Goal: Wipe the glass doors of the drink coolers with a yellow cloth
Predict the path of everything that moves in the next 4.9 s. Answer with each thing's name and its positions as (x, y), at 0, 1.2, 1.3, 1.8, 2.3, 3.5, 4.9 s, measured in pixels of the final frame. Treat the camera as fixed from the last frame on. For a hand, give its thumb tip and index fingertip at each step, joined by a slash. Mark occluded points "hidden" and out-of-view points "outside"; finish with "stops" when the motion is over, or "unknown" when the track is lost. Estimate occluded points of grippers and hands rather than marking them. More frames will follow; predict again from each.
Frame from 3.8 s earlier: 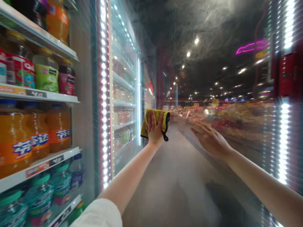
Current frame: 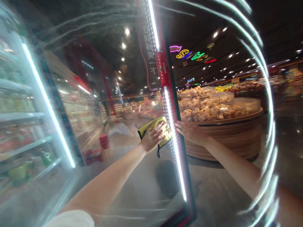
yellow cloth with black trim: (155, 132) (160, 114) (163, 129) (150, 125) (149, 131) (131, 161) (91, 168)
left hand: (161, 136)/(168, 132) (164, 118)/(168, 108) (167, 133)/(172, 124) (152, 129)/(158, 118) (150, 135)/(159, 130) (133, 166)/(144, 160) (94, 172)/(103, 158)
right hand: (181, 131)/(174, 130) (186, 120)/(178, 113) (182, 125)/(174, 119) (169, 126)/(160, 117) (170, 132)/(162, 124) (154, 143)/(143, 136) (134, 152)/(120, 146)

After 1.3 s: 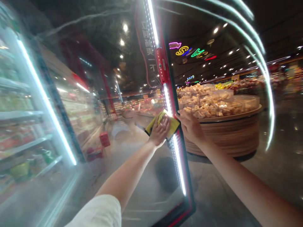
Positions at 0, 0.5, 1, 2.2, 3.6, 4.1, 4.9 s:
yellow cloth with black trim: (162, 125) (149, 122) (149, 128) (131, 157) (92, 164) (72, 184) (73, 195)
left hand: (166, 130)/(172, 121) (152, 126)/(157, 115) (150, 132)/(159, 126) (133, 162)/(144, 156) (95, 168)/(103, 154) (80, 186)/(86, 171) (76, 197)/(92, 185)
right hand: (182, 122)/(173, 116) (169, 123)/(159, 114) (170, 129)/(161, 121) (154, 140)/(143, 133) (135, 149)/(120, 143) (117, 162)/(102, 160) (121, 159)/(100, 160)

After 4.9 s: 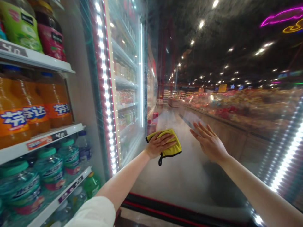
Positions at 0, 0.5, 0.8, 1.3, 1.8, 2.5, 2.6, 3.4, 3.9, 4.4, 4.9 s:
yellow cloth with black trim: (165, 143) (148, 128) (160, 124) (153, 129) (147, 131) (131, 123) (126, 123) (128, 156) (148, 154) (155, 152) (155, 150)
left hand: (166, 145)/(177, 144) (154, 133)/(155, 122) (162, 129)/(169, 120) (157, 133)/(160, 122) (152, 136)/(153, 125) (135, 127)/(133, 116) (130, 125)/(127, 115) (131, 152)/(128, 144) (147, 157)/(155, 150) (155, 157)/(163, 148) (157, 154)/(162, 145)
right hand: (203, 137)/(189, 129) (201, 139)/(189, 130) (204, 139)/(190, 131) (204, 139)/(191, 130) (184, 140)/(176, 130) (160, 139)/(153, 132) (160, 139)/(153, 132) (162, 138)/(153, 131) (172, 152)/(166, 146) (181, 152)/(173, 145) (185, 152)/(177, 145)

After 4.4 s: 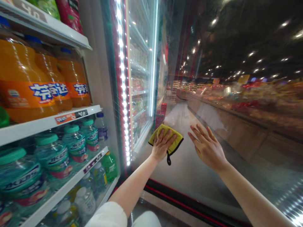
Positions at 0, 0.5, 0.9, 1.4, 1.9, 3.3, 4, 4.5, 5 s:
yellow cloth with black trim: (166, 139) (166, 137) (154, 117) (156, 116) (169, 137) (208, 137) (236, 151) (253, 155) (267, 153)
left hand: (166, 144)/(174, 136) (168, 141)/(174, 133) (161, 117)/(154, 106) (162, 117)/(154, 106) (170, 139)/(178, 132) (179, 150)/(183, 136) (196, 156)/(208, 143) (207, 161)/(224, 149) (216, 163)/(240, 155)
right hand: (196, 141)/(188, 134) (200, 141)/(192, 133) (202, 141)/(192, 133) (208, 147)/(199, 138) (216, 152)/(207, 142) (194, 143)/(193, 131) (225, 158)/(217, 150) (239, 161)/(231, 153) (248, 157)/(242, 148)

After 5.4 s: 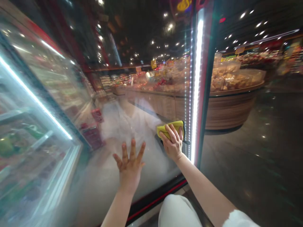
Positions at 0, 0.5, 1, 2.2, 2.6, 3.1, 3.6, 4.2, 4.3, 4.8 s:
yellow cloth with black trim: (170, 130) (178, 124) (180, 129) (190, 115) (189, 61) (188, 95) (193, 137) (191, 137) (189, 127) (179, 119)
left hand: (140, 162)/(145, 145) (139, 156)/(143, 142) (145, 158)/(153, 144) (166, 132)/(176, 121) (172, 112)/(181, 100) (175, 120)/(181, 107) (181, 145)/(186, 135) (176, 146)/(185, 136) (175, 141)/(183, 131) (162, 132)/(167, 117)
right hand: (164, 138)/(158, 133) (173, 130)/(167, 124) (176, 134)/(171, 128) (183, 122)/(181, 114) (186, 71)/(181, 60) (187, 105)/(181, 98) (188, 143)/(183, 141) (187, 143)/(183, 140) (186, 132)/(182, 129) (176, 124)/(168, 121)

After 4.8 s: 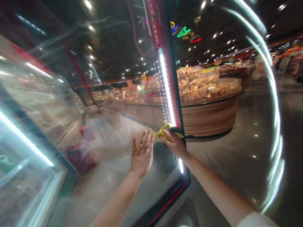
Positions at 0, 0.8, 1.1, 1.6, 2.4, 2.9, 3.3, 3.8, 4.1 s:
yellow cloth with black trim: (169, 132) (159, 139) (164, 135) (165, 141) (133, 164) (113, 174) (102, 168) (103, 175) (105, 182)
left hand: (152, 149)/(154, 134) (135, 171)/(135, 155) (123, 180)/(123, 163) (117, 188)/(118, 171) (102, 202)/(102, 184) (86, 221)/(83, 200) outside/(72, 211) outside/(73, 218) outside/(74, 218)
right hand: (166, 138)/(158, 136) (154, 148)/(150, 138) (158, 143)/(156, 132) (160, 148)/(159, 136) (134, 175)/(118, 175) (115, 189)/(93, 193) (97, 182)/(77, 178) (97, 190)/(76, 188) (108, 197)/(92, 207)

